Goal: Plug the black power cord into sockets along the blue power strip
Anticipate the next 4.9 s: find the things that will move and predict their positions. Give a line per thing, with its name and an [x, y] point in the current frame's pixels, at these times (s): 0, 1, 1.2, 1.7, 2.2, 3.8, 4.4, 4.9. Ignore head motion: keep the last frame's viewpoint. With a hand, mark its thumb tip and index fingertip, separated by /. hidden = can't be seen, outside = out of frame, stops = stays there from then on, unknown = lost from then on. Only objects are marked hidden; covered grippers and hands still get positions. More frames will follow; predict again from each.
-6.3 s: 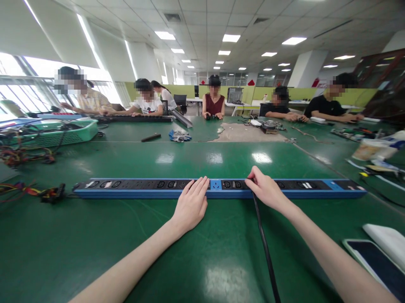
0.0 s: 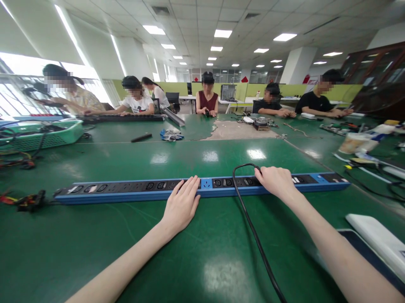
black power cord with plug: [247, 216] [262, 214] [264, 216] [292, 232] [322, 227] [325, 229] [327, 232] [326, 227]
right hand: [257, 170]/[265, 177] [280, 167]/[285, 172] [281, 169]/[287, 174] [292, 172]/[285, 169] [288, 174]/[287, 173] [279, 177]/[287, 178] [280, 177]/[286, 179] [278, 177]/[290, 180]

